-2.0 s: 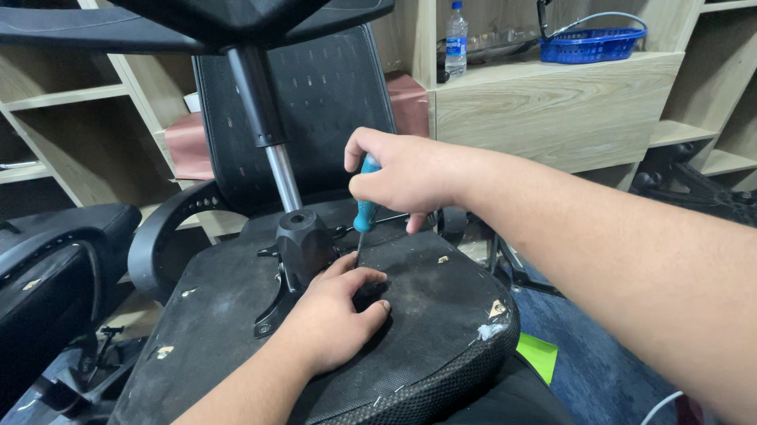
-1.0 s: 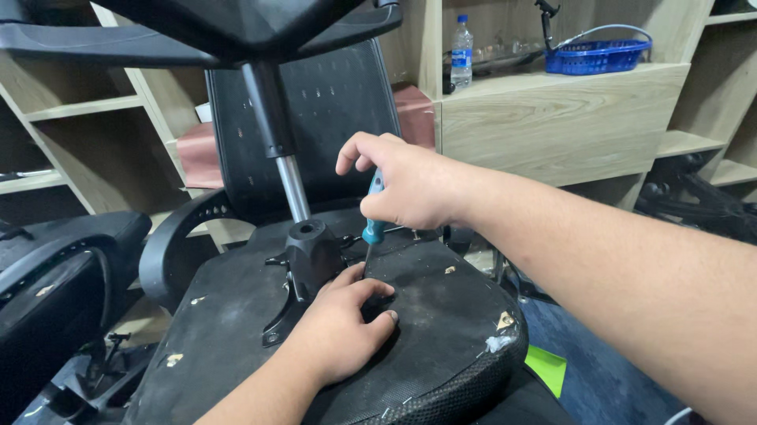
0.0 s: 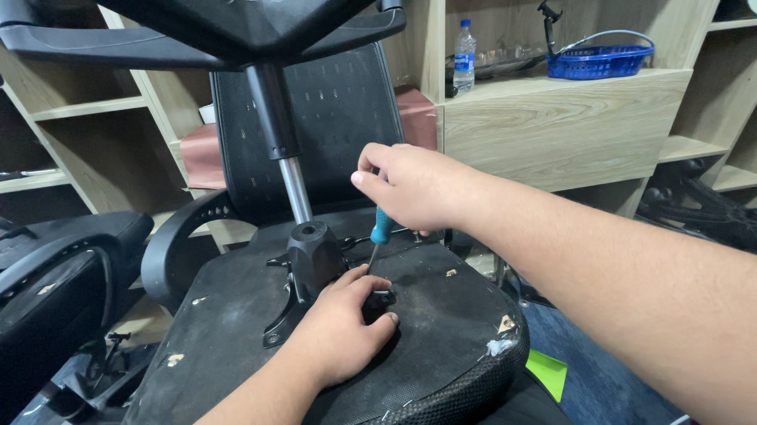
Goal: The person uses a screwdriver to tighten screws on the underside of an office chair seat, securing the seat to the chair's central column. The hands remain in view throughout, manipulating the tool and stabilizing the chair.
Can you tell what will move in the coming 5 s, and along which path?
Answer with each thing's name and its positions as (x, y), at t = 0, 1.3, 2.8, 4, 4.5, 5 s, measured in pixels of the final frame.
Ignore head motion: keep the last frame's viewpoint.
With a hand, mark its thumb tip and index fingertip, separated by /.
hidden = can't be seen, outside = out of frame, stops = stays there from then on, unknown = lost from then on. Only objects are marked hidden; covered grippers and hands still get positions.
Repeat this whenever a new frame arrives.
right hand: (377, 187)/(377, 185) (374, 188)/(364, 189) (369, 190)/(359, 183) (375, 191)/(368, 189) (367, 197)/(342, 183) (374, 193)/(352, 182)

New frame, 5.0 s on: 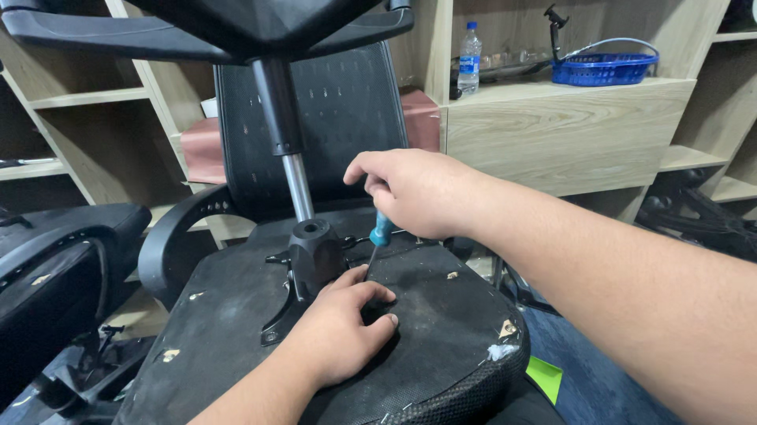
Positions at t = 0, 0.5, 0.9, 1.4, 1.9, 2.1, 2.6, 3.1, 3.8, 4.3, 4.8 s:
right hand: (380, 195)/(358, 183) (371, 198)/(354, 186) (359, 189)/(348, 182) (366, 192)/(363, 189) (379, 200)/(364, 188) (360, 202)/(349, 187) (371, 193)/(366, 193) (386, 198)/(370, 192) (363, 208)/(349, 194) (363, 199)/(354, 190) (373, 200)/(355, 183)

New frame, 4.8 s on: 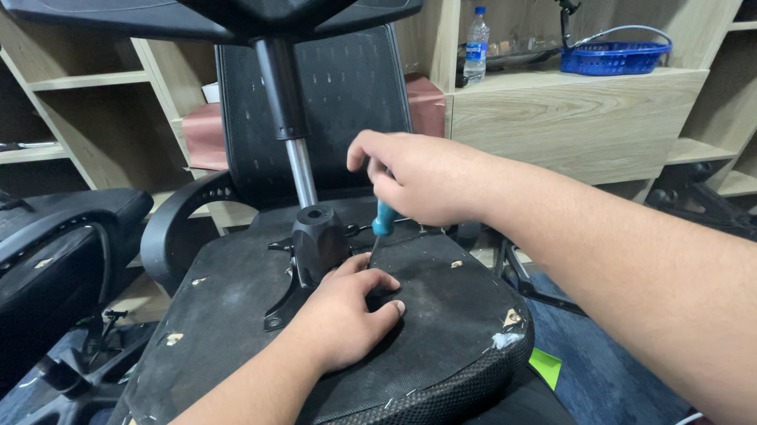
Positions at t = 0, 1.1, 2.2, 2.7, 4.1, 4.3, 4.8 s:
right hand: (379, 185)/(361, 167) (381, 179)/(376, 174) (378, 178)/(365, 167) (382, 181)/(379, 176) (376, 180)/(367, 174) (374, 171)/(367, 167) (379, 178)/(379, 176)

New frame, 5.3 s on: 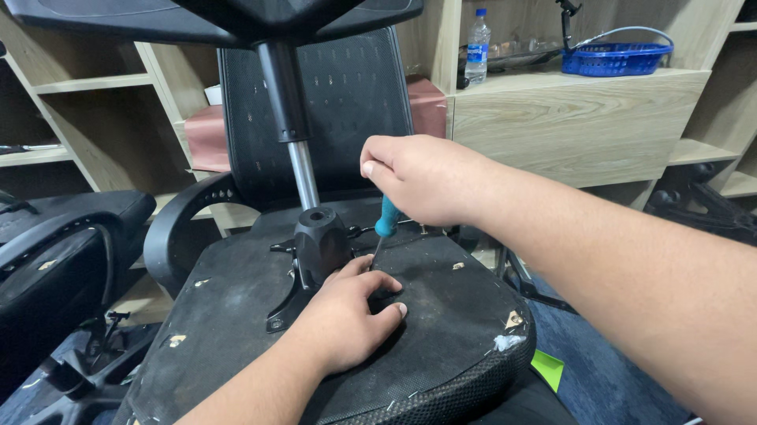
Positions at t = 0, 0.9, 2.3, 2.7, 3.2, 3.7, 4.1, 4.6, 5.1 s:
right hand: (380, 176)/(376, 176) (375, 176)/(355, 162) (381, 184)/(374, 177) (380, 182)/(368, 172) (380, 185)/(368, 176) (373, 179)/(374, 176) (370, 179)/(375, 171) stops

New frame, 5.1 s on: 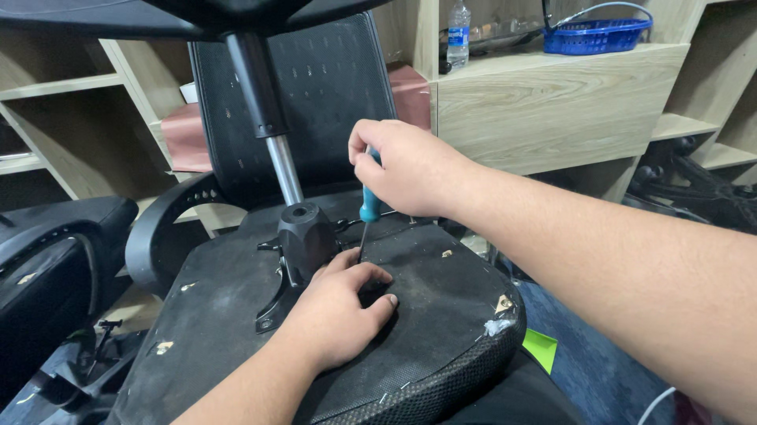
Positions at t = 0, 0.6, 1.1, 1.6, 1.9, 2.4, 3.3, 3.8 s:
right hand: (354, 161)/(355, 157) (366, 167)/(362, 155) (366, 169)/(358, 155) (362, 162)/(361, 164) (370, 174)/(347, 167) (368, 164)/(346, 138) (373, 171)/(352, 166) (374, 172)/(366, 159)

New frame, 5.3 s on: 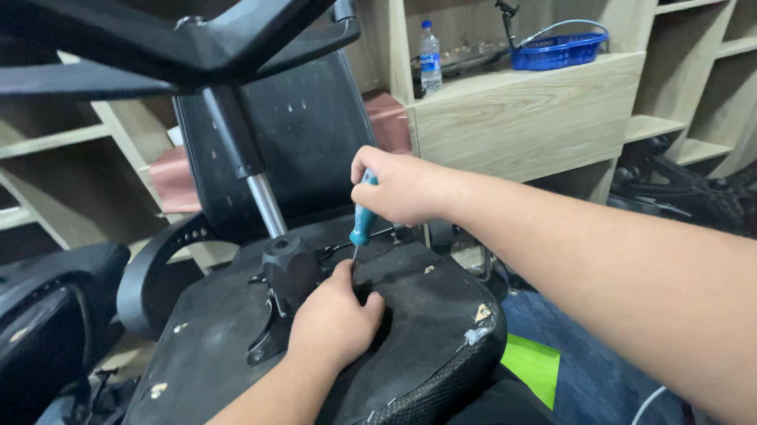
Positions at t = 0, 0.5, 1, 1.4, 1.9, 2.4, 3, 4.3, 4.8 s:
right hand: (354, 196)/(358, 185) (353, 189)/(357, 188) (352, 196)/(359, 186) (343, 195)/(360, 188) (332, 191)/(356, 191) (344, 194)/(358, 198) (338, 191)/(357, 204) (347, 200)/(350, 189) (349, 197)/(358, 199)

